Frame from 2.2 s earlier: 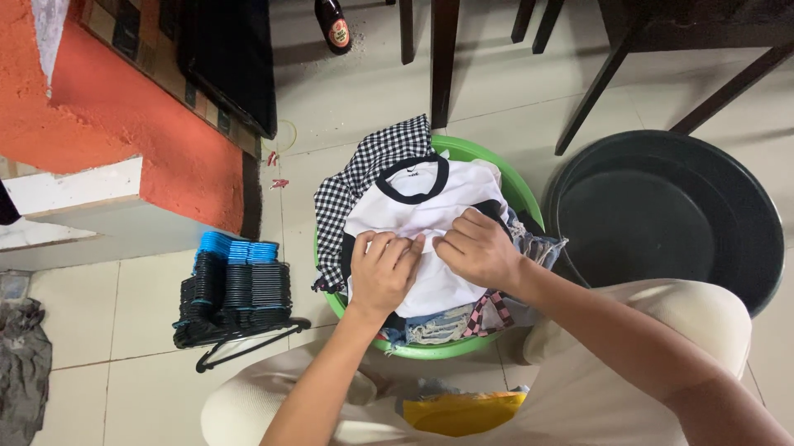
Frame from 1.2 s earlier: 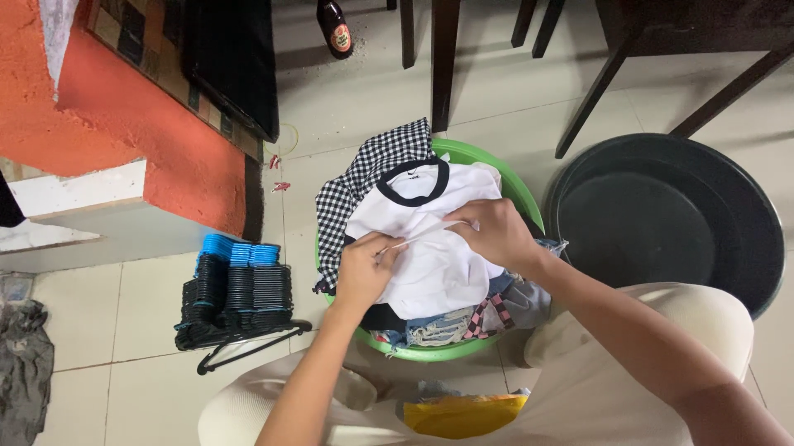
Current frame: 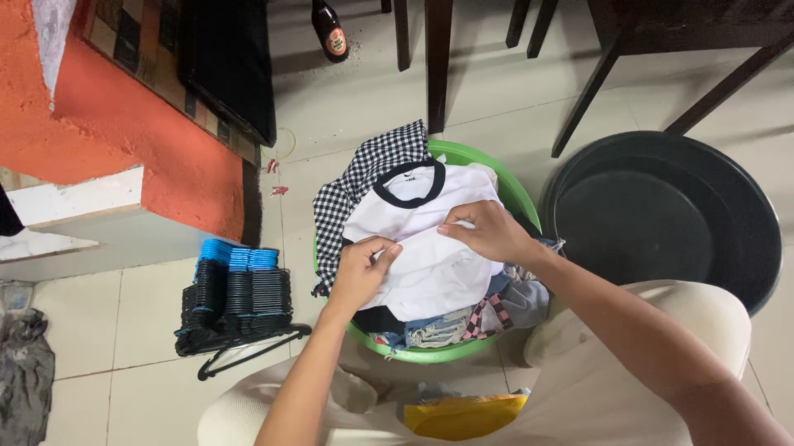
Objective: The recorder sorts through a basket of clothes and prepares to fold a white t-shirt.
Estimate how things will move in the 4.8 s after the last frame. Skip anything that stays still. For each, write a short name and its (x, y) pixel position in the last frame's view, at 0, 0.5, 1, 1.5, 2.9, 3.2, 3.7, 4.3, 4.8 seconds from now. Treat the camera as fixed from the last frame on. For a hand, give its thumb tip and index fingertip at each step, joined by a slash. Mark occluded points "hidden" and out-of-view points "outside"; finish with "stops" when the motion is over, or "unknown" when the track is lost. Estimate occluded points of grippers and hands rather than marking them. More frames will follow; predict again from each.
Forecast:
left hand: (399, 249)/(397, 247) (400, 251)/(399, 249) (396, 249)/(393, 248) (396, 249)/(395, 248) (398, 252)/(395, 246) (390, 253)/(383, 253) (417, 255)/(413, 238) (402, 250)/(401, 243) (395, 247)/(393, 241)
right hand: (441, 230)/(447, 230) (434, 244)/(443, 254) (437, 231)/(447, 236) (438, 232)/(447, 236) (436, 241)/(443, 236) (442, 246)/(442, 238) (436, 255)/(429, 245) (449, 239)/(445, 236) (453, 227)/(455, 230)

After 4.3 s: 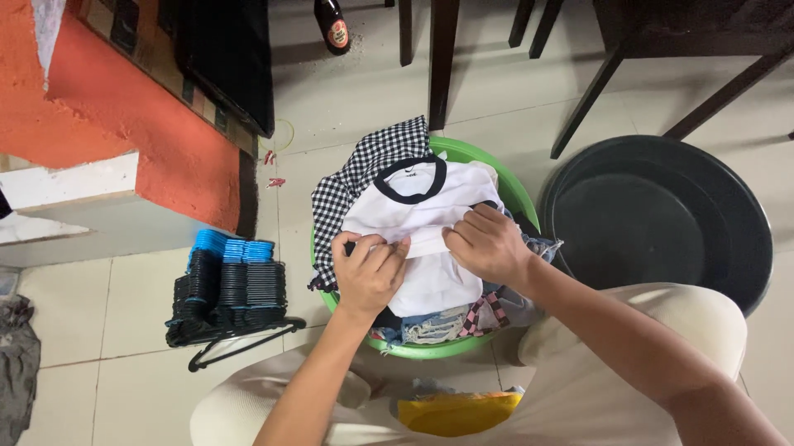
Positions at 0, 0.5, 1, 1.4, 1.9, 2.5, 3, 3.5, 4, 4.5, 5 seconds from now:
left hand: (406, 248)/(405, 242) (398, 246)/(397, 239) (399, 239)/(398, 238) (404, 243)/(402, 242) (404, 246)/(400, 245) (403, 246)/(400, 245) (403, 246)/(400, 246) (403, 246)/(401, 244) (404, 247)/(401, 241) (397, 244)/(391, 247) (426, 245)/(429, 229)
right hand: (452, 239)/(449, 236) (457, 228)/(459, 230) (440, 245)/(440, 244) (440, 241)/(452, 250) (441, 230)/(445, 236) (438, 230)/(438, 231) (439, 231)/(438, 232) (438, 233)/(440, 235) (438, 239)/(441, 232) (454, 231)/(459, 234) (443, 253)/(442, 249)

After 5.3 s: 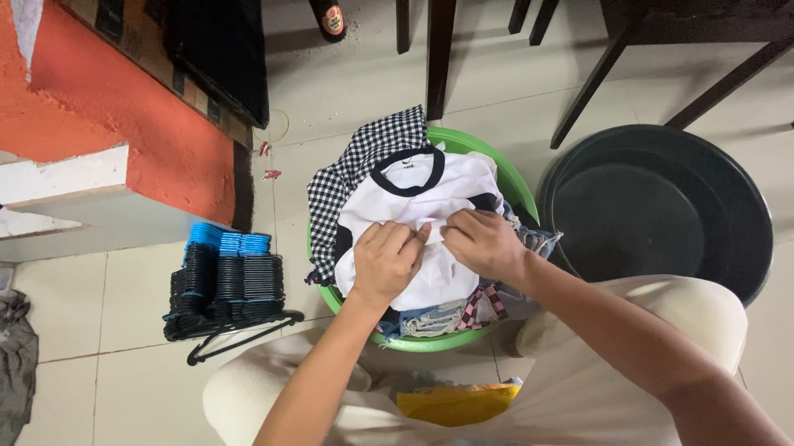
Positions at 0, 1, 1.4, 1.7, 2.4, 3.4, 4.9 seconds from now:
left hand: (428, 228)/(418, 241) (397, 234)/(394, 237) (401, 237)/(401, 232) (395, 229)/(395, 237) (401, 238)/(402, 240) (396, 236)/(395, 236) (395, 236)/(393, 234)
right hand: (448, 239)/(450, 237) (461, 227)/(460, 212) (452, 219)/(452, 220) (453, 219)/(464, 231) (456, 224)/(456, 226) (448, 223)/(454, 220) (447, 228)/(449, 223)

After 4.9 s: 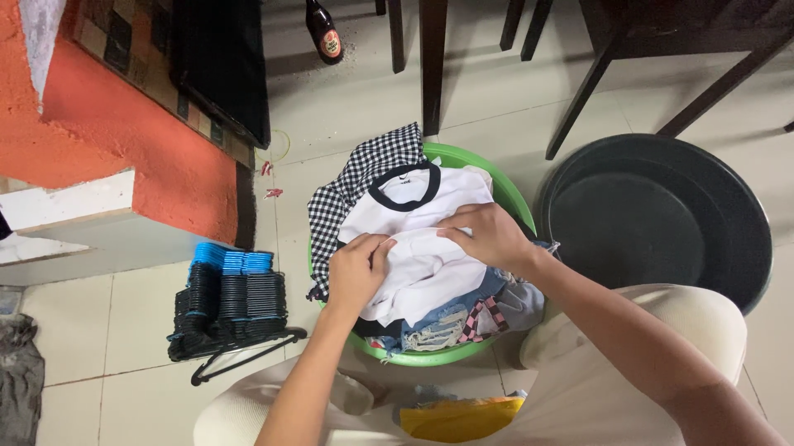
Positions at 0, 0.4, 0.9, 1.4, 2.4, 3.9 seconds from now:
left hand: (390, 243)/(388, 242) (383, 250)/(379, 248) (413, 246)/(412, 236) (402, 244)/(393, 252) (382, 233)/(381, 235) (394, 244)/(392, 242)
right hand: (441, 234)/(442, 229) (446, 229)/(448, 230) (433, 248)/(432, 244) (436, 236)/(438, 235) (431, 230)/(438, 239) (437, 228)/(439, 229)

